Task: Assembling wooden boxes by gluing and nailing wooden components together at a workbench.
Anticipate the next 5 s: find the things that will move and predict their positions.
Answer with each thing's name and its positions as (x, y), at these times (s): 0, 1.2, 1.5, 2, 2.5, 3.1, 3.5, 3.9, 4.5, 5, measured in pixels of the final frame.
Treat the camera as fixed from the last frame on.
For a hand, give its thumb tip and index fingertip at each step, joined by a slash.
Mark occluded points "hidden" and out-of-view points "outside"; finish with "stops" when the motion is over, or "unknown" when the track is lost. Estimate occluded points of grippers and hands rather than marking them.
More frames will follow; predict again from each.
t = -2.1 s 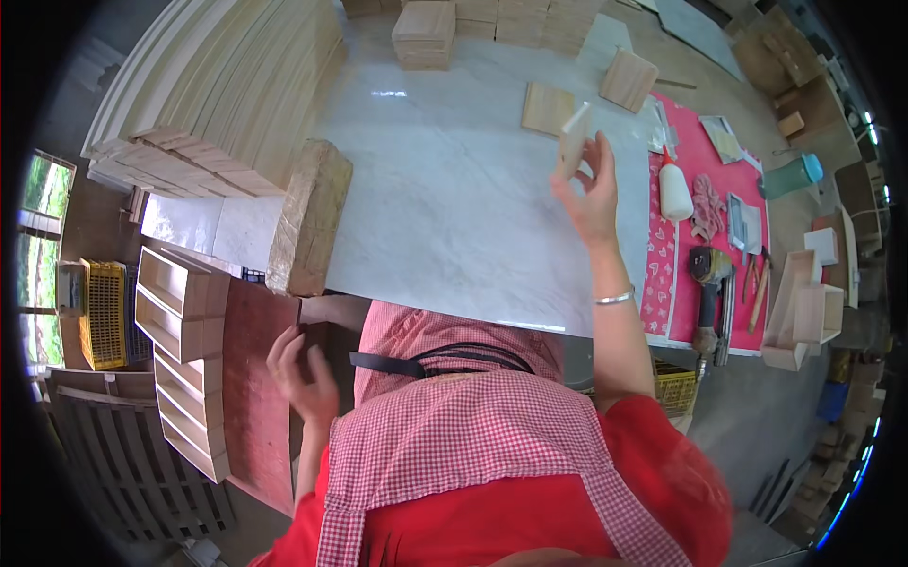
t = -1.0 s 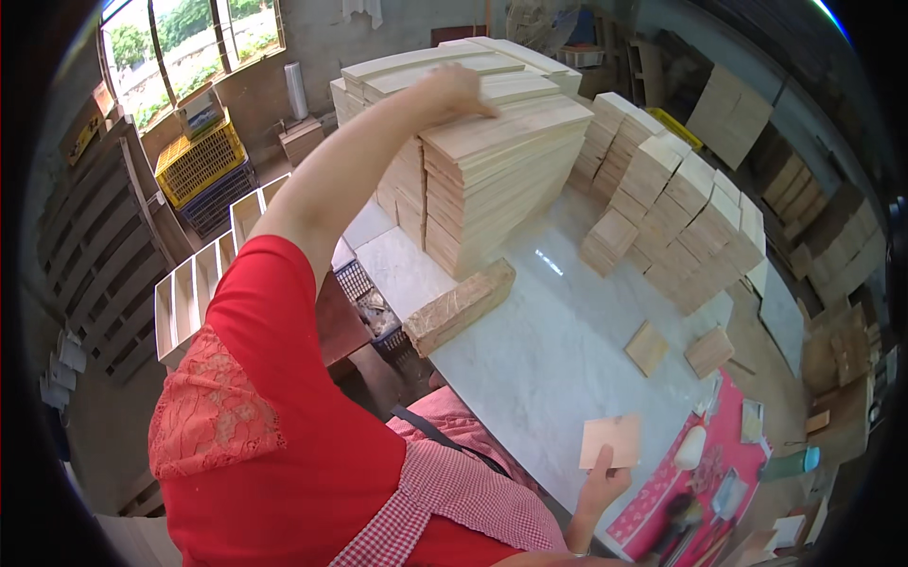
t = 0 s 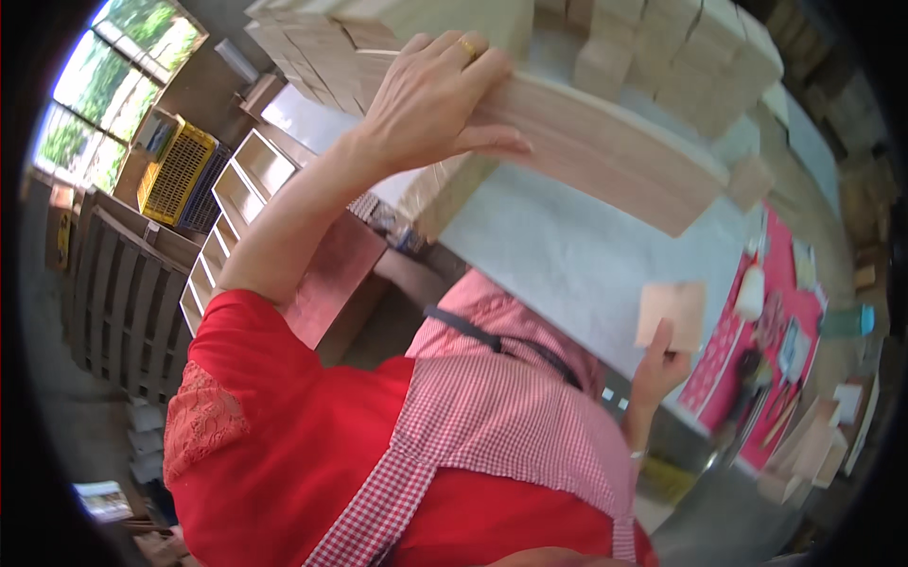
small pale square wooden panel: (671, 316) (661, 317) (636, 307) (617, 284) (613, 274) (609, 275) (609, 276) (610, 279) (627, 277) (606, 281)
long wooden plank: (560, 130) (506, 204) (513, 205) (537, 217) (558, 223) (555, 223) (554, 224) (551, 228) (570, 222) (548, 221)
left hand: (505, 140)/(503, 70) (495, 193)/(518, 161) (560, 271)/(598, 211) (587, 290)/(628, 225) (593, 298)/(639, 236) (588, 300)/(635, 237) (585, 299)/(633, 240) (580, 298)/(632, 237) (584, 289)/(638, 233) (578, 291)/(624, 238)
right hand: (666, 320)/(669, 314) (651, 320)/(655, 319) (620, 312)/(633, 302) (597, 293)/(640, 266) (574, 287)/(628, 255) (573, 286)/(626, 255) (573, 286)/(626, 256) (579, 308)/(635, 264) (598, 353)/(628, 313) (753, 326)/(765, 322)

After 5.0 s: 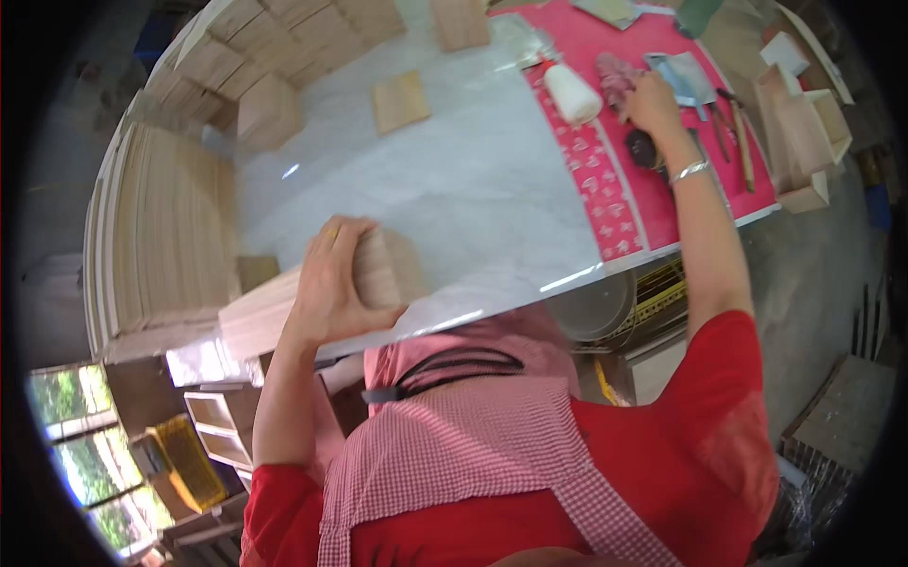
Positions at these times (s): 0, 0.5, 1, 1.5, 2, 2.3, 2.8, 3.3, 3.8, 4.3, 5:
small pale square wooden panel: (406, 266) (410, 254) (409, 249) (420, 266) (430, 280) (431, 278) (432, 279) (430, 286) hidden hidden (271, 65)
long wooden plank: (305, 295) (308, 289) (312, 290) (313, 283) (316, 264) (318, 258) (323, 258) (326, 264) (328, 272) (331, 275) (290, 224)
yellow and black nail gun: (647, 153) (647, 153) (647, 153) (676, 147) (644, 134) (514, 223) (449, 254) (416, 208) (408, 173) (439, 176) (679, 166)
left hand: (396, 298)/(378, 222) (404, 295)/(380, 214) (412, 287)/(384, 213) (419, 277)/(390, 204) (431, 267)/(397, 197) (432, 265)/(401, 193) (436, 262)/(401, 200) (439, 267)/(387, 214) (439, 276)/(387, 216) (444, 280)/(391, 216) (225, 156)/(251, 152)
right hand: (628, 105)/(634, 90) (485, 182)/(475, 151) (427, 327)/(417, 271) (680, 182)/(702, 149) (671, 186)/(680, 178) (570, 258)/(568, 179) (521, 280)/(505, 206) (490, 244)/(489, 171) (472, 197)/(476, 137) (495, 193)/(488, 137) (685, 204)/(698, 165)

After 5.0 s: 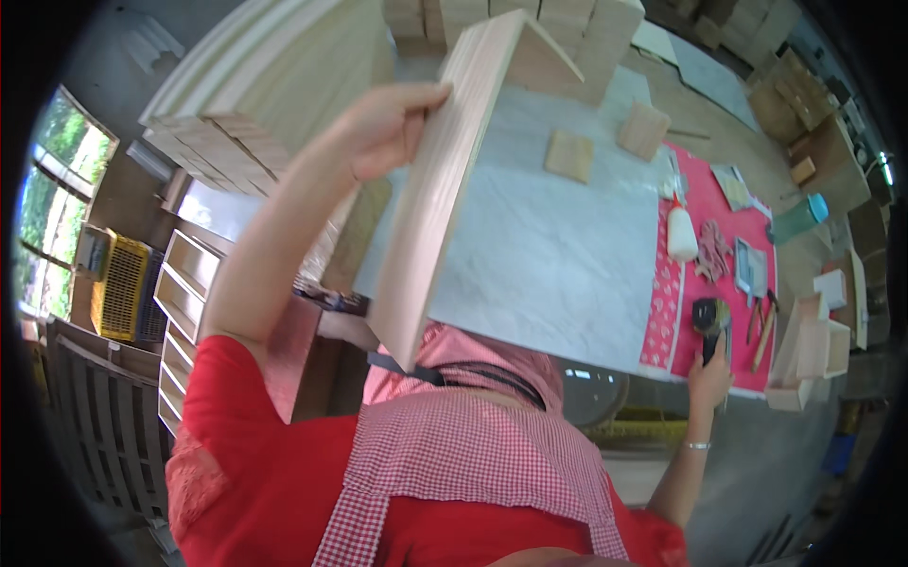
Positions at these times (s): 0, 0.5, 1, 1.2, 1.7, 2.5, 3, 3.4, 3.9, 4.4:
small pale square wooden panel: (542, 60) (468, 72) (389, 217) (390, 223) (395, 241) (398, 236) hidden hidden hidden (395, 256)
long wooden plank: (443, 177) (421, 181) (511, 209) (509, 211) (499, 228) (486, 216) (495, 241) stops
small tan square wooden panel: (569, 156) (569, 156) (569, 156) (569, 156) (565, 151) (560, 153) (528, 138) stops
small pale square wooden panel: (644, 128) (644, 128) (644, 128) (644, 128) (644, 128) (644, 128) (644, 128) (647, 124) (661, 143) (630, 247)
left hand: (448, 83)/(466, 99) (416, 114)/(441, 113) (433, 198)/(444, 192) (441, 205)/(448, 200) (450, 227)/(453, 221) (475, 224)/(480, 221) (452, 266)/(460, 264) (452, 276)/(464, 281) (463, 308)/(469, 314) (616, 247)/(612, 228)
right hand: (698, 356)/(723, 333) (693, 350)/(719, 331) (679, 279)/(688, 267) (642, 249)/(643, 238) (555, 152)/(588, 152) (574, 154)/(580, 163) (542, 145)/(562, 143) (619, 136)/(662, 148) (661, 154)/(654, 137) (639, 285)/(629, 240)

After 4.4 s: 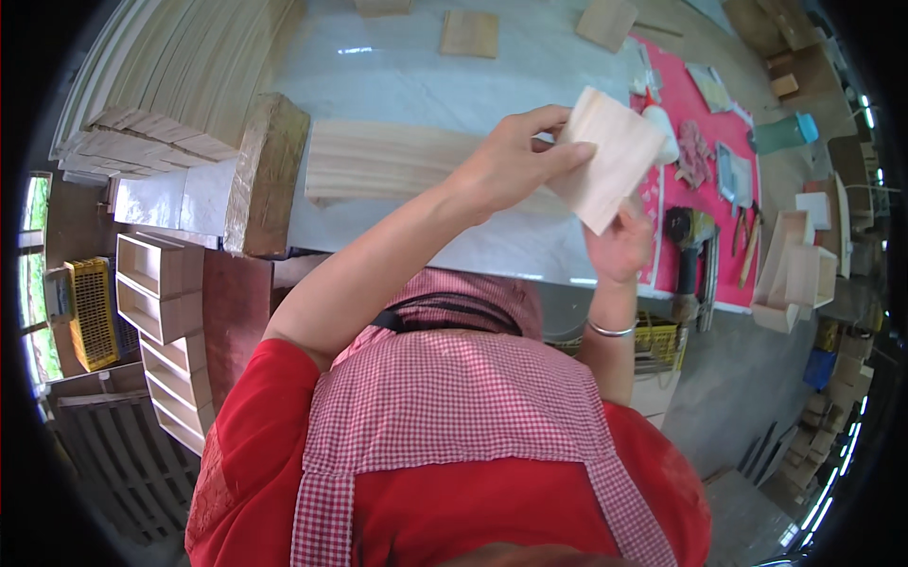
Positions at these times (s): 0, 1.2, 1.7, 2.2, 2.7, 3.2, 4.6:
small pale square wooden panel: (324, 200) (293, 197) hidden hidden hidden hidden hidden
small pale square wooden panel: (604, 157) (606, 228) (562, 203) stops
left hand: (588, 158)/(580, 134) (533, 216)/(544, 148) (533, 238)/(569, 155) (534, 234)/(568, 154) (536, 233)/(567, 155) (534, 235)/(564, 156) (529, 239)/(559, 155)
right hand: (617, 200)/(600, 147) (564, 257)/(613, 195) (516, 241)/(556, 166) (513, 243)/(555, 165) (513, 244)/(556, 164) (512, 246)/(552, 166) (537, 238)/(539, 167)

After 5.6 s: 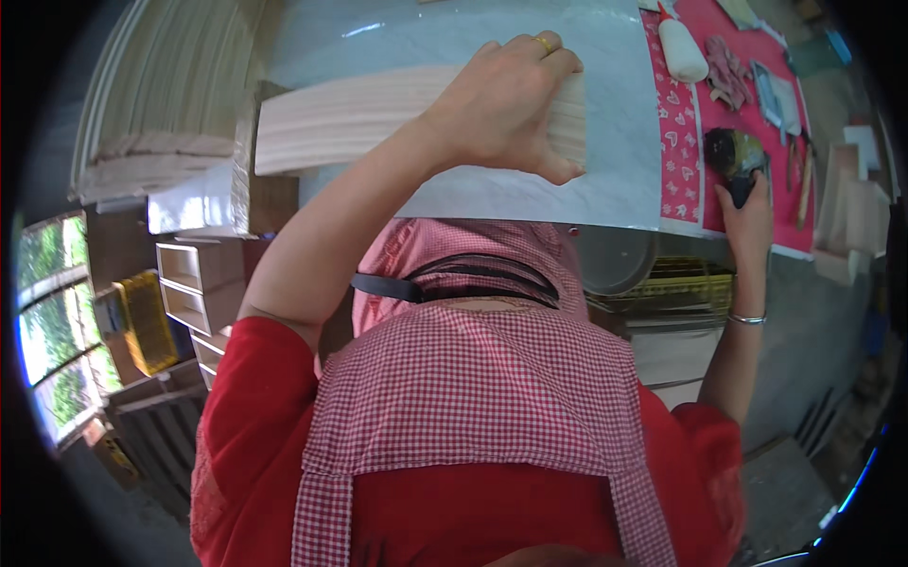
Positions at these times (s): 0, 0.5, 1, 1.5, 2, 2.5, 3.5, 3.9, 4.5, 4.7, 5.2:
small pale square wooden panel: hidden (281, 189) (280, 190) (280, 189) (276, 190) (275, 187) (297, 158) (293, 164) (278, 158) stops
long wooden plank: (416, 113) (415, 101) (415, 94) (415, 95) (416, 104) (416, 104) (451, 140) (452, 140) (428, 137) stops
yellow and black nail gun: (738, 163) (757, 154) (701, 176) (693, 158) (680, 71) (667, 54) (738, 158) (742, 169) stops
small pale square wooden panel: (563, 165) (529, 181) (527, 181) (526, 180) (514, 184) (528, 165) (562, 121) (533, 134) (541, 128) stops
white glue bottle with red nozzle: (681, 50) (681, 50) (681, 50) (681, 50) (681, 50) (681, 50) (681, 50) (688, 44) (550, 64) (408, 149) (371, 158)
left hand: (563, 154)/(572, 67) (571, 163)/(576, 65) (575, 165)/(579, 74) (579, 165)/(577, 75) (584, 167)/(545, 81) (583, 170)/(547, 82) (493, 181)/(495, 165) (487, 181)/(475, 176) (528, 163)/(504, 119) (541, 168)/(521, 122) (508, 163)/(503, 122)
right hand: (724, 184)/(754, 169) (749, 195)/(759, 185) (712, 224)/(726, 178) (708, 215)/(726, 147) (701, 120)/(707, 78) (695, 107)/(701, 59) (741, 180)/(762, 158) (667, 50)/(706, 52) (583, 80)/(607, 38) (419, 169)/(459, 80) (384, 186)/(399, 92)

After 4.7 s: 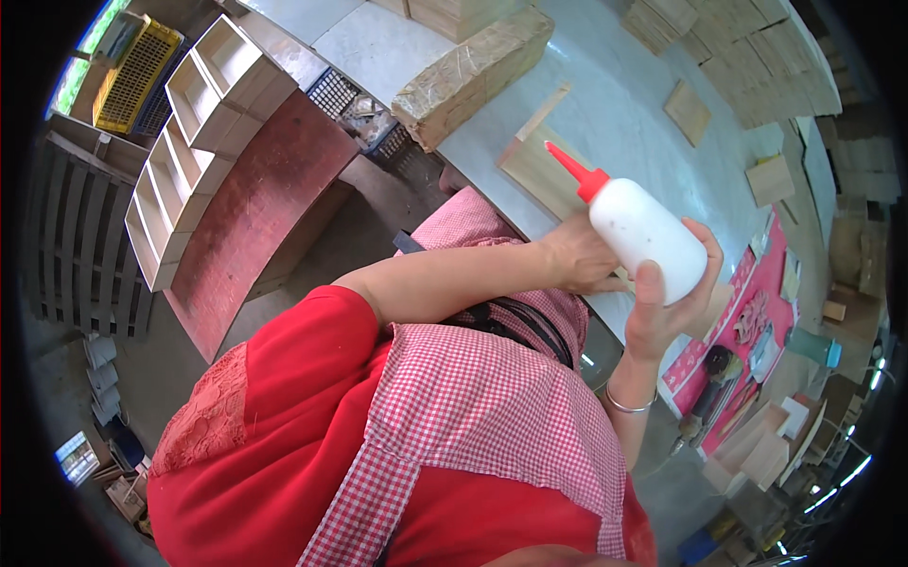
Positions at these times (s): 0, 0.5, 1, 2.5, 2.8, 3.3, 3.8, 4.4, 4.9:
white glue bottle with red nozzle: (645, 235) (626, 205) (648, 166) (744, 393) (755, 379) (763, 361) (755, 302) (748, 283) (748, 283)
left hand: (624, 286)/(639, 246) (636, 278)/(659, 254) (635, 292)/(657, 237) (590, 248)/(621, 206) (585, 244)/(619, 204) (585, 249)/(617, 207) (581, 252)/(614, 207) unknown
right hand: (647, 260)/(693, 225) (612, 240)/(674, 197) (631, 195)/(694, 168) (733, 412)/(752, 386) (742, 385)/(763, 367) (754, 364)/(772, 350) (745, 300)/(753, 318) (742, 306)/(749, 309) (746, 356)/(755, 362)

